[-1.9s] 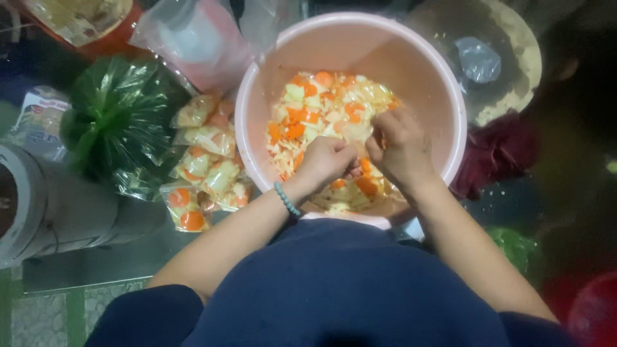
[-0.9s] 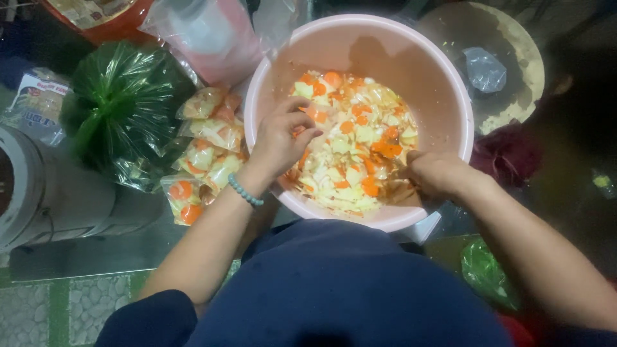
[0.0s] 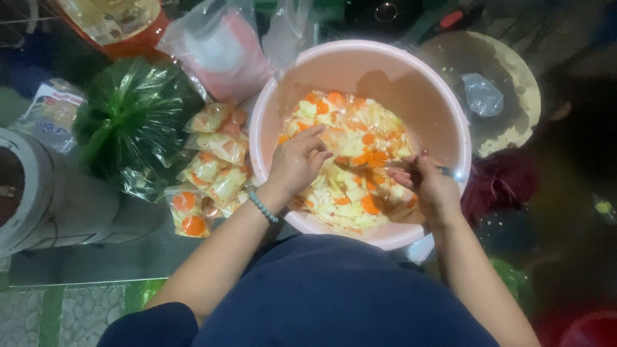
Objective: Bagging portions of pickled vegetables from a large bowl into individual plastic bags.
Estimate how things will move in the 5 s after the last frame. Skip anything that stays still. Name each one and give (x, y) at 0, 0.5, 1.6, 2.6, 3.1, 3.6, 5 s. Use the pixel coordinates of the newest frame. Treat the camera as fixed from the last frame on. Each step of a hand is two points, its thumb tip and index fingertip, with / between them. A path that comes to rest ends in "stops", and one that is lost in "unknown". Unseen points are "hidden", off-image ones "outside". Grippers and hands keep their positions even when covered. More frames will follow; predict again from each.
large metal spoon: (405, 166) (424, 157) (421, 168) (408, 167) (407, 173) (396, 198) (406, 165)
small clear plastic bag: (331, 145) (336, 147) (328, 160) (336, 156) (339, 159) (335, 161) (328, 154)
left hand: (327, 155)/(321, 153) (335, 147)/(326, 145) (327, 161)/(318, 159) (335, 162)/(326, 160) (335, 170)/(330, 164) (332, 171)/(330, 163) (326, 164)/(322, 160)
right hand: (422, 155)/(406, 163) (460, 154)/(437, 156) (429, 159)/(430, 159) (429, 175)/(415, 177) (424, 186)/(416, 185) (402, 203)/(398, 204) (433, 163)/(422, 165)

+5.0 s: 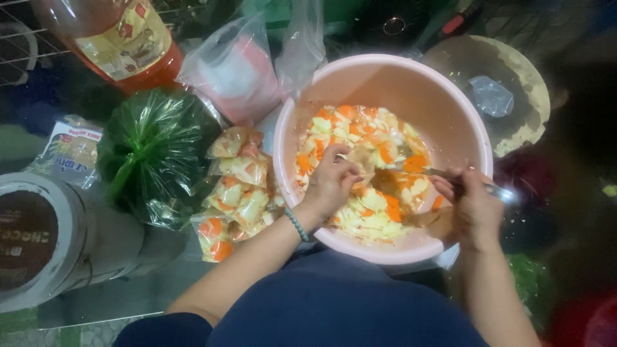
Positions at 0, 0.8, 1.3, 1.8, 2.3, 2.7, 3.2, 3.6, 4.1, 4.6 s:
large metal spoon: (443, 174) (431, 196) (456, 195) (467, 197) stops
small clear plastic bag: (361, 168) (365, 173) (370, 176) (372, 173) (372, 179) (373, 174) (373, 178) (372, 186) (377, 187) (363, 195)
left hand: (358, 178)/(354, 175) (364, 184)/(357, 181) (367, 190)/(359, 185) (367, 191)/(371, 181) (365, 188)/(359, 182) (369, 188)/(360, 183) (368, 187)/(362, 182) (366, 186)/(360, 178) (357, 174)/(357, 179) (354, 189)/(354, 183)
right hand: (467, 170)/(456, 172) (438, 218)/(430, 216) (486, 197)/(492, 197) (388, 205)/(363, 179) (384, 168)/(382, 157) (394, 144)/(396, 138) (389, 195)/(374, 182) (375, 199)/(377, 189) (400, 193)/(391, 188) (379, 205)/(366, 185)

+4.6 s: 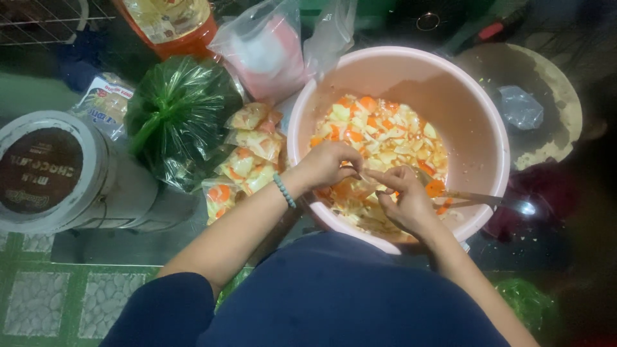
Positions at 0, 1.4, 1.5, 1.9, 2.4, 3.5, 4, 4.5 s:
right hand: (379, 194)/(369, 173) (381, 172)/(382, 160) (376, 173)/(379, 163) (398, 160)/(400, 160) (385, 183)/(393, 174) (383, 181)/(381, 169) (371, 177)/(377, 165) (365, 170)/(371, 156)

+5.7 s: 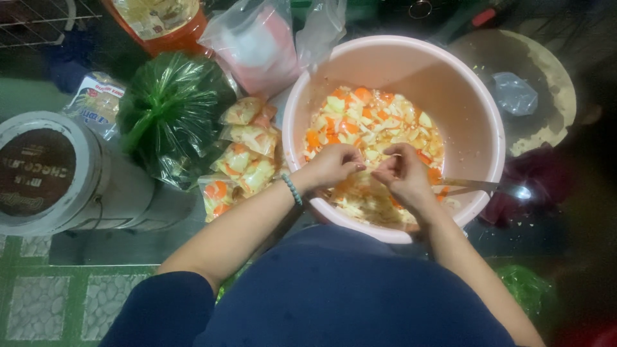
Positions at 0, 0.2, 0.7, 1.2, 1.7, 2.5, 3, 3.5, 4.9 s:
small clear plastic bag: (366, 178) (364, 176) (366, 176) (356, 180) (361, 176) (350, 124) (342, 110) (334, 107) hidden
left hand: (364, 166)/(357, 168) (360, 163)/(356, 164) (352, 155)/(348, 159) (358, 163)/(356, 165) (351, 150)/(346, 155) (345, 139)/(351, 107) (337, 102)/(338, 93) (318, 102)/(326, 87) (332, 122)/(322, 97)
right hand: (376, 171)/(385, 154) (370, 165)/(378, 152) (387, 170)/(397, 158) (360, 165)/(370, 147) (382, 169)/(395, 155) (412, 152)/(426, 140) (403, 167)/(413, 156) (398, 170)/(406, 160) (445, 232)/(469, 228)

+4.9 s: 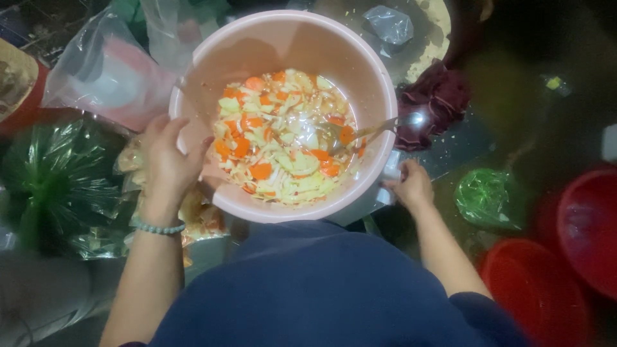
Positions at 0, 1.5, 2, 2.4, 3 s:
small clear plastic bag: (393, 169) (261, 143) (265, 150) (257, 146) (255, 148)
left hand: (209, 139)/(185, 120) (279, 157)/(279, 150) (262, 152)/(270, 152) stops
right hand: (382, 185)/(400, 171) (283, 163)/(268, 137) (281, 161)/(275, 152) (285, 160)/(278, 156) (280, 160)/(273, 155)

